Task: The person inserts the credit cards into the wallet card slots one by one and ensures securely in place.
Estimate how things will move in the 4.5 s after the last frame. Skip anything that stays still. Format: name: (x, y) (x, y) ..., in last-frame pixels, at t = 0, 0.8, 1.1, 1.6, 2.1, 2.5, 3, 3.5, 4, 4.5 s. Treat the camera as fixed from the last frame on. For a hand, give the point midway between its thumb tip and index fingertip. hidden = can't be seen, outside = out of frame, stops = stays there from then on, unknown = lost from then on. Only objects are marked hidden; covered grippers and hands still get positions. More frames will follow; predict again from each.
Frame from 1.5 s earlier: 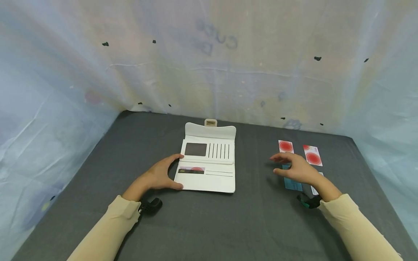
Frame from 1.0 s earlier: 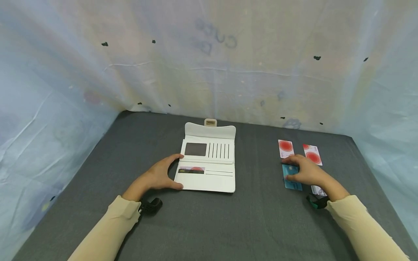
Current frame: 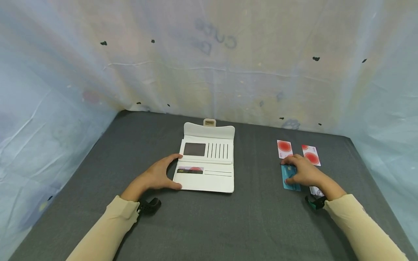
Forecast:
blue VIP card: (291, 178) (293, 180) (293, 178) (281, 172) (264, 167) (248, 160) (232, 158) (224, 158) (221, 160) (220, 162)
right hand: (281, 174) (287, 169) (288, 168) (285, 165) (270, 160) (256, 158) (239, 157) (231, 159) (229, 161) (227, 163)

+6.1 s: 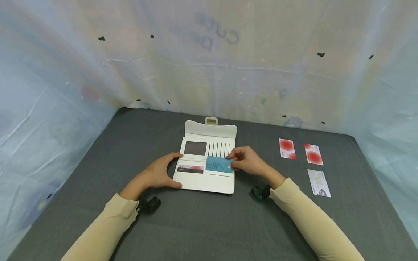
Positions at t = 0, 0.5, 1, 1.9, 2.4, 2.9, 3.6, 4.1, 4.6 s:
right hand: (227, 163) (225, 165) (224, 166) (225, 163) (226, 166) (225, 168) (219, 169) (215, 170) (221, 165)

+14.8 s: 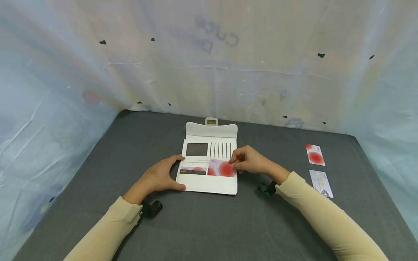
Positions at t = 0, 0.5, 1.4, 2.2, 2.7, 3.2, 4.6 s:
right hand: (229, 167) (229, 166) (229, 166) (228, 168) (229, 170) (226, 171) (226, 177)

